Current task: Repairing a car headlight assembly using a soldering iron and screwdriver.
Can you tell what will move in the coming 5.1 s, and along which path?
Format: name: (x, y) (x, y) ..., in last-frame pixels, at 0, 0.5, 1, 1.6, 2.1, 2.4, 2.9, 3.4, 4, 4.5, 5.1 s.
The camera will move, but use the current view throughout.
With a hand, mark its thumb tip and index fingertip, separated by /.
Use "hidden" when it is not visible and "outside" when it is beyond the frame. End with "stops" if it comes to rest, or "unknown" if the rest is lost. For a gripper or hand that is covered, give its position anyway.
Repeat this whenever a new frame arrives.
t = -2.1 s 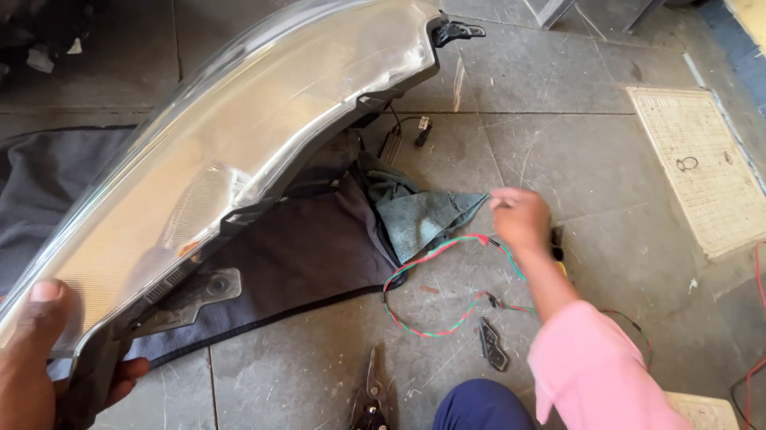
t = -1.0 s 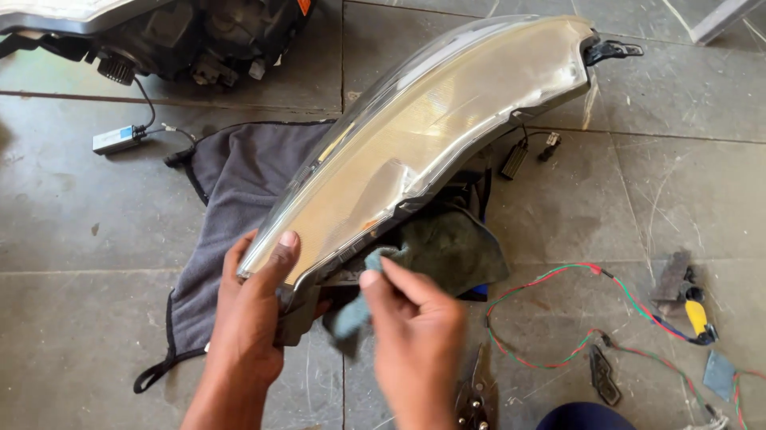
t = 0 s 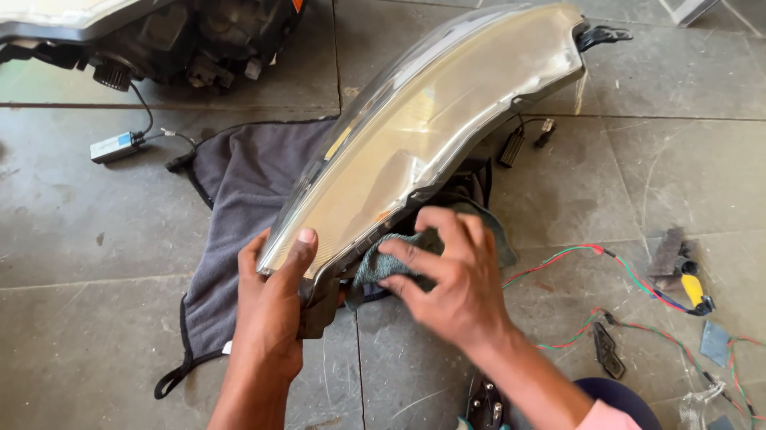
car headlight assembly with clear lens: (413, 137) (401, 150) (414, 129) (415, 130) (411, 133) (411, 145) (410, 145) (404, 148) (407, 132) stops
teal green rag: (437, 245) (438, 247) (442, 243) (449, 241) (448, 249) (457, 248) (458, 249) (457, 245) (519, 195) (513, 187) (513, 187)
left hand: (305, 229)/(277, 233) (294, 241)/(266, 244) (303, 223)/(271, 233) (305, 232)/(274, 235) (300, 228)/(269, 233) (300, 235)/(270, 241) (299, 235)/(270, 241) (296, 232)/(266, 247) (299, 226)/(262, 241) stops
right hand: (387, 285)/(383, 250) (368, 300)/(366, 267) (370, 282)/(369, 255) (385, 271)/(371, 256) (366, 283)/(369, 256) (367, 287)/(368, 262) (367, 290)/(369, 260) (390, 272)/(374, 271) (583, 166)/(583, 155) (376, 245)/(375, 248) (400, 249)/(393, 256)

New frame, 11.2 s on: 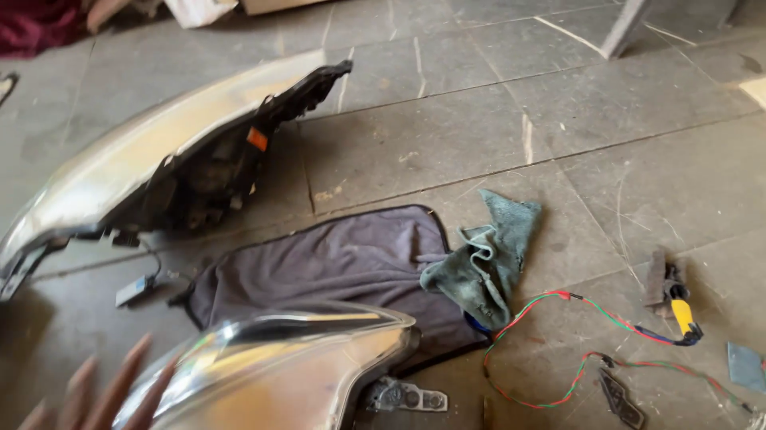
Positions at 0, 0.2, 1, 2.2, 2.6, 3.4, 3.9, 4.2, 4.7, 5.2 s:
car headlight assembly with clear lens: (263, 382) (249, 412) outside (222, 428) outside outside (309, 345) (297, 356) (281, 371) (296, 380)
yellow soldering iron with red-green cord: (681, 312) (681, 312) (681, 312) (681, 312) (681, 312) (681, 312) (681, 312) (681, 312) (753, 313) (703, 379)

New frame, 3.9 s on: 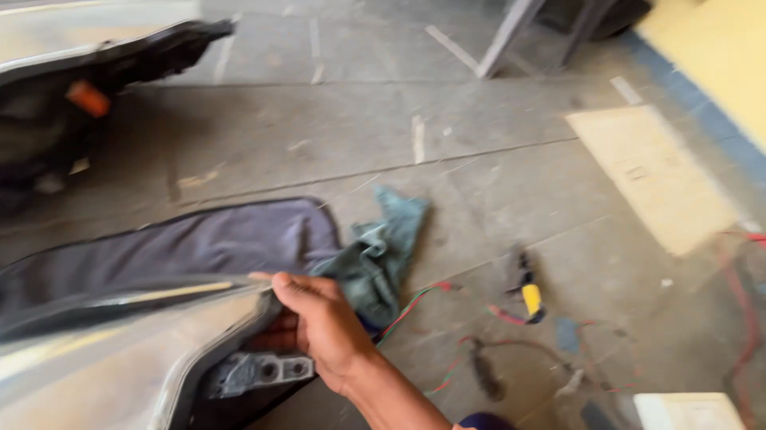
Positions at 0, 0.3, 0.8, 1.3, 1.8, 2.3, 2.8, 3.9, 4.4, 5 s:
car headlight assembly with clear lens: (102, 370) (78, 390) (43, 418) (74, 425) (92, 424) (102, 420) (105, 420) outside outside outside
yellow soldering iron with red-green cord: (530, 296) (530, 296) (519, 291) (496, 345) (410, 405) (354, 410) (342, 416) (299, 428) outside outside
right hand: (282, 281)/(252, 285) (516, 298)/(515, 268) (514, 291)/(521, 298) (526, 324)/(516, 319) (463, 334)/(459, 343) (409, 369)/(418, 363) (408, 361)/(420, 361) (390, 355)/(395, 368) (383, 354)/(392, 370) (388, 365)/(394, 369)

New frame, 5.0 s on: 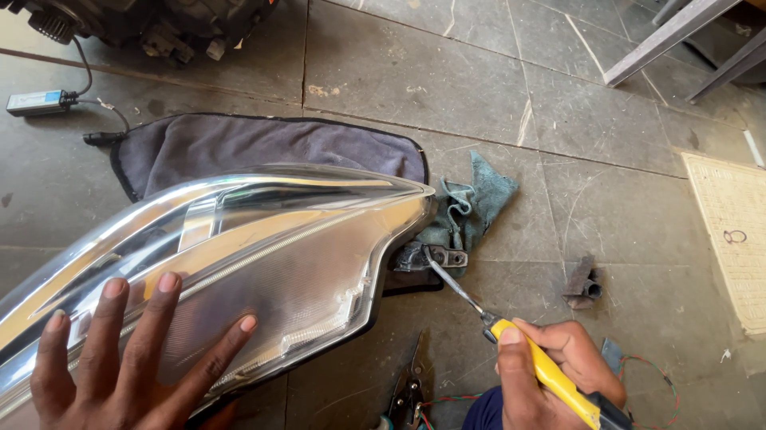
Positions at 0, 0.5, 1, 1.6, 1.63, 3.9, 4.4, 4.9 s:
car headlight assembly with clear lens: (221, 284) (223, 284) (223, 283) (225, 287) (224, 288) (234, 310) (164, 320) (168, 319)
yellow soldering iron with red-green cord: (521, 346) (517, 351) (495, 344) (520, 361) (520, 361) hidden (548, 200) (546, 201)
left hand: (244, 409)/(237, 322) (249, 407)/(243, 320) (237, 417)/(236, 328) (249, 414)/(245, 329) (250, 415)/(245, 329) (284, 402)/(278, 325) (224, 416)/(218, 340) (233, 419)/(221, 342)
right hand: (515, 332)/(519, 336) (513, 335)/(520, 345) (486, 324)/(500, 339) (519, 343)/(526, 350) (520, 344)/(527, 350) unknown

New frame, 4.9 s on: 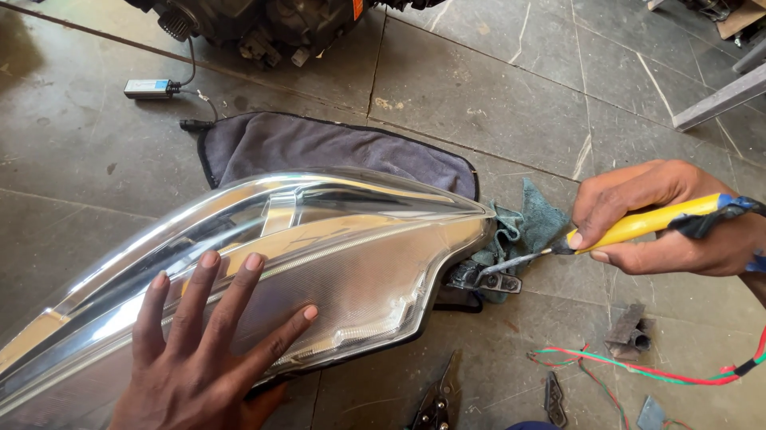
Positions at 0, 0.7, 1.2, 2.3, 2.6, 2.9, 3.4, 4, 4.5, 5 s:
car headlight assembly with clear lens: (263, 287) (264, 291) (265, 292) (269, 287) (268, 280) (273, 280) (280, 285) stops
yellow soldering iron with red-green cord: (616, 231) (615, 226) (638, 251) (618, 247) (593, 220) (589, 214) (584, 212) (584, 217) (640, 339) (646, 336)
left hand: (301, 387)/(305, 314) (302, 392)/(310, 318) (306, 394)/(310, 316) (302, 397)/(311, 318) (309, 394)/(313, 313) (298, 370)/(313, 308) (300, 393)/(314, 316) (294, 373)/(315, 310) (301, 396)/(312, 315) (302, 397)/(314, 313)
right hand: (605, 263)/(588, 251) (605, 261)/(581, 250) (620, 279)/(604, 262) (600, 257)/(598, 252) (579, 231)/(575, 233) (578, 228)/(573, 237) (571, 228)/(569, 239) (576, 235)/(576, 244) (626, 348)/(620, 327) (625, 342)/(624, 324)

